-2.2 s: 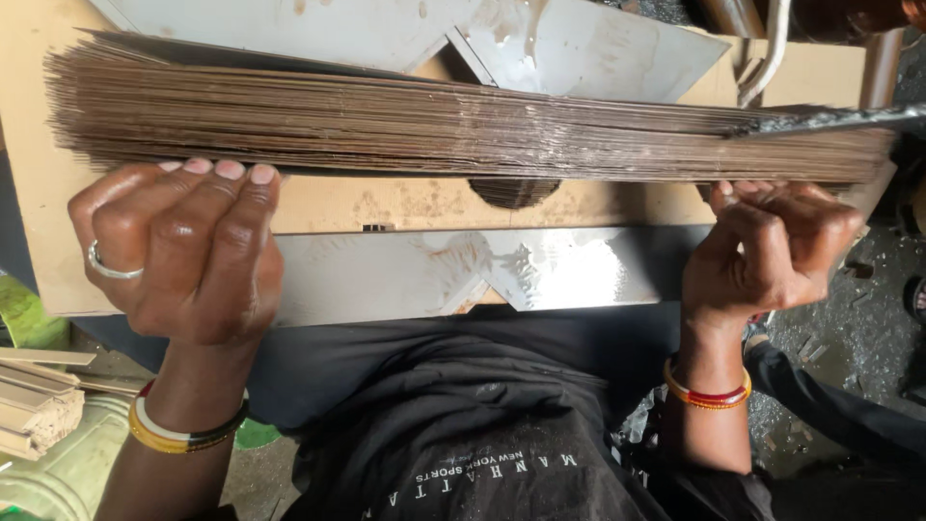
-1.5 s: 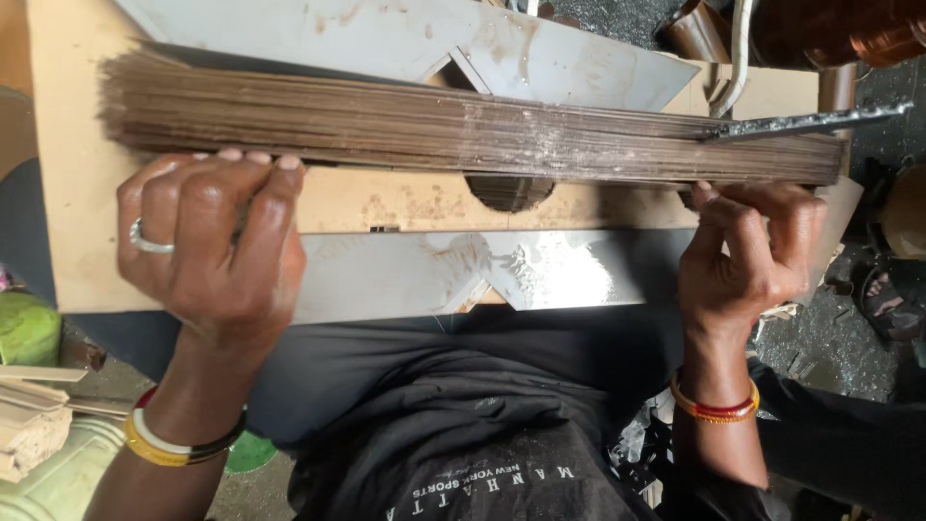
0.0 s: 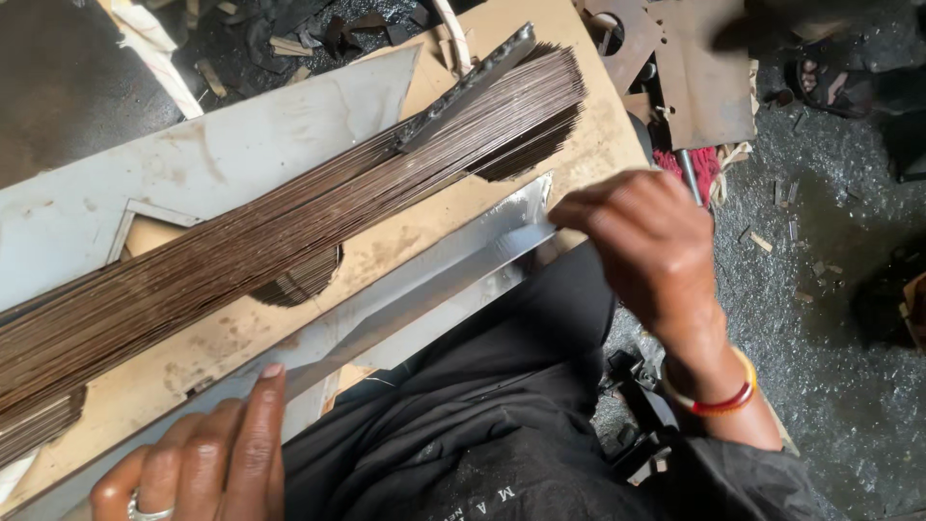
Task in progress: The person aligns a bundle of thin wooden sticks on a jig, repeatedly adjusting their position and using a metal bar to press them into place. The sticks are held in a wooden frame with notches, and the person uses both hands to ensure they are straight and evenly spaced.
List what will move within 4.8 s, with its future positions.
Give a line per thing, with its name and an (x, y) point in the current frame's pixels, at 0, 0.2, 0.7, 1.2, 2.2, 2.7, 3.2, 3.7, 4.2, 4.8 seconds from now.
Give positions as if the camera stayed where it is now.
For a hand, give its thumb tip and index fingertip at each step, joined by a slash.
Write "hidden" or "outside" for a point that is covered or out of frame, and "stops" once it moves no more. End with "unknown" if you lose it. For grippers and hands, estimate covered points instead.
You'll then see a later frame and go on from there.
thin notched steel sheet: (330, 362) (335, 316) (330, 276) (339, 263) (304, 268) (308, 265) (272, 271) (291, 278) hidden hidden
thin notched steel sheet: (311, 347) (311, 347) (311, 347) (311, 347) (311, 347) (311, 347) (311, 347) (311, 347) (311, 347) (347, 322)
left hand: (271, 421)/(265, 379) (278, 398)/(277, 350) (289, 324)/(287, 274) (292, 268)/(294, 237) (253, 284)/(247, 309) (259, 274)/(249, 278) (59, 373)/(69, 376) (62, 382)/(53, 392) (220, 377)/(180, 357) (360, 380)/(278, 327)
right hand: (587, 223)/(565, 216) (609, 106)/(601, 110) (618, 96)/(611, 94) (612, 82)/(614, 82) (578, 73)/(569, 68) (582, 81)/(565, 75) (590, 105)/(598, 122) (580, 118)/(602, 148) (512, 221)/(492, 193) (404, 349)/(370, 272)

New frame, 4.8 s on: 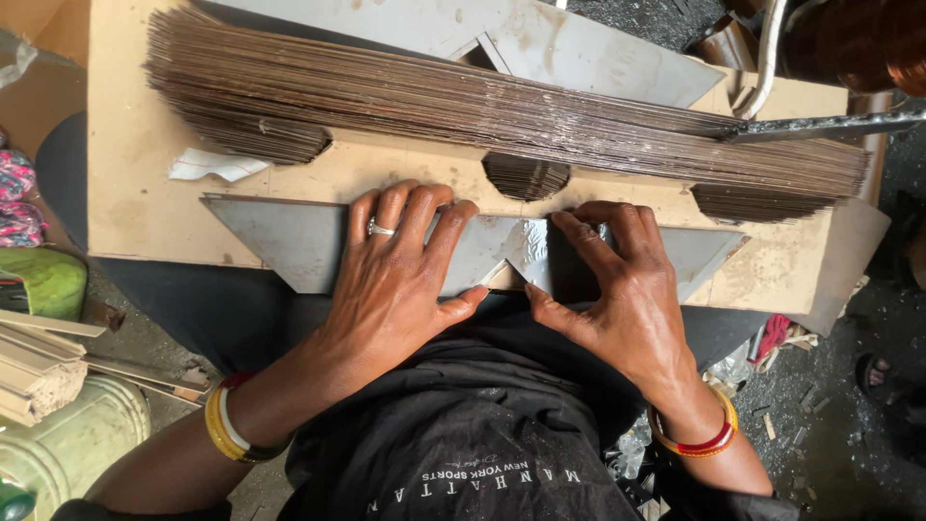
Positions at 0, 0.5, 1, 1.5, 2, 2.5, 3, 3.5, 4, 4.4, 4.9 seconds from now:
thin notched steel sheet: (499, 242) (523, 263) (487, 195) (472, 163) (487, 165) (483, 166) (488, 163) (494, 163) (517, 178) (513, 187) (533, 170)
left hand: (477, 293)/(465, 207) (474, 277)/(496, 269) (153, 112)/(137, 108) (92, 69)/(90, 82) (94, 84)/outside (219, 124)/(189, 122) (221, 123)/(189, 131) (228, 126)/(182, 124) (218, 150)/(153, 127) (311, 164)/(267, 131) (498, 151)/(507, 154)
right hand: (535, 293)/(560, 216) (589, 294)/(622, 261) (610, 245)/(620, 234) (590, 210)/(606, 195) (579, 205)/(595, 182) (566, 213)/(598, 213) (610, 232)/(624, 215) (619, 223)/(624, 180) (630, 181)/(662, 190) (658, 193)/(669, 206) (629, 181)/(651, 202)

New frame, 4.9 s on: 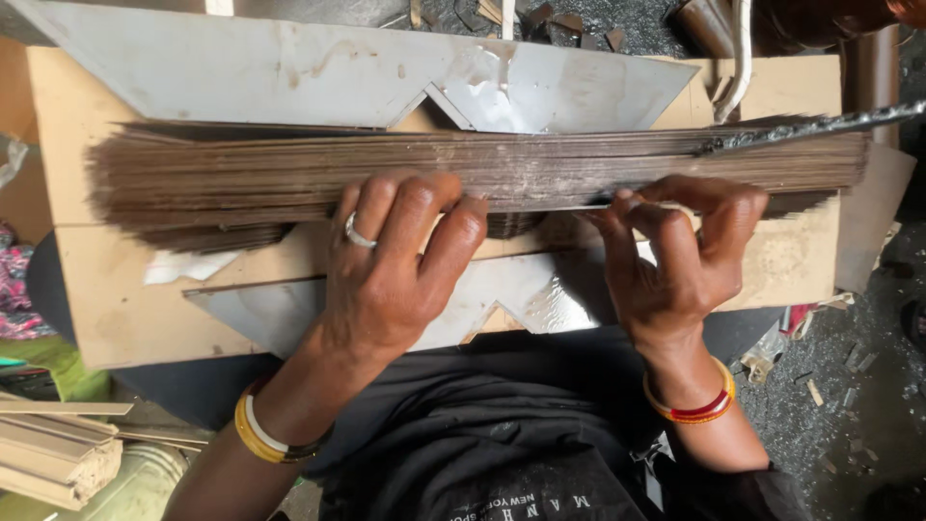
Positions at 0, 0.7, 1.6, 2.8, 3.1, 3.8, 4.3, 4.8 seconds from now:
thin notched steel sheet: (506, 208) (479, 213) hidden hidden hidden hidden hidden hidden
thin notched steel sheet: (496, 279) (496, 279) (496, 279) (522, 303) (539, 255) (516, 239) (506, 243) (502, 218)
left hand: (466, 201)/(475, 204) (216, 226)/(209, 254) (461, 339)/(420, 262) (412, 330)/(418, 290) (421, 286)/(436, 244) (507, 240)/(504, 254) (496, 265)/(496, 266) (466, 227)/(484, 214)
right hand: (608, 197)/(632, 217) (700, 200)/(709, 223) (554, 326)/(582, 252) (866, 246)/(852, 227) (875, 205)/(898, 207) (863, 209)/(894, 193) (847, 213)/(868, 208) (835, 204)/(837, 208)

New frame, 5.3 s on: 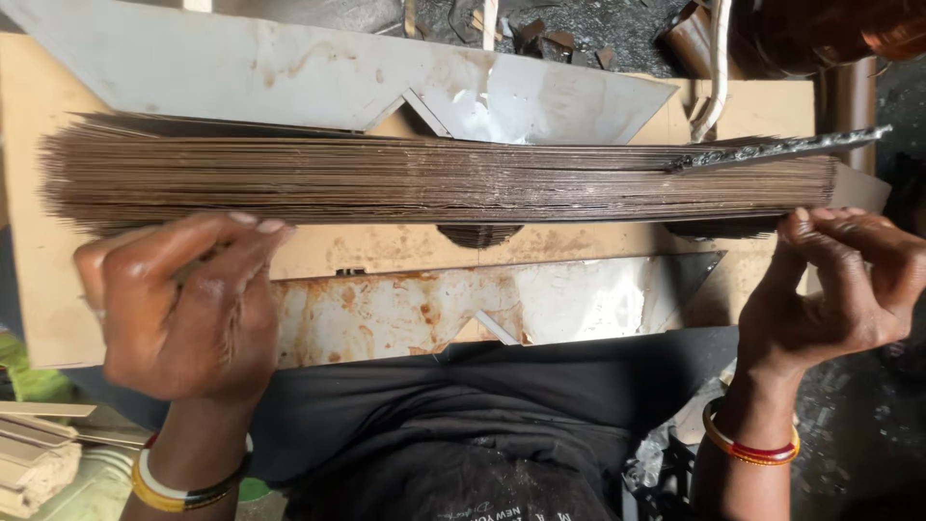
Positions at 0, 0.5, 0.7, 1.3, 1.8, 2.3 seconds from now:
thin notched steel sheet: (470, 220) (471, 240) (471, 227) hidden hidden hidden
left hand: (268, 244)/(268, 248) (257, 260)/(265, 250) (254, 242)/(265, 231) (436, 360)/(421, 270) stops
right hand: (793, 235)/(786, 229) (758, 242)/(757, 260) (759, 234)/(758, 244) (504, 333)/(526, 258) stops

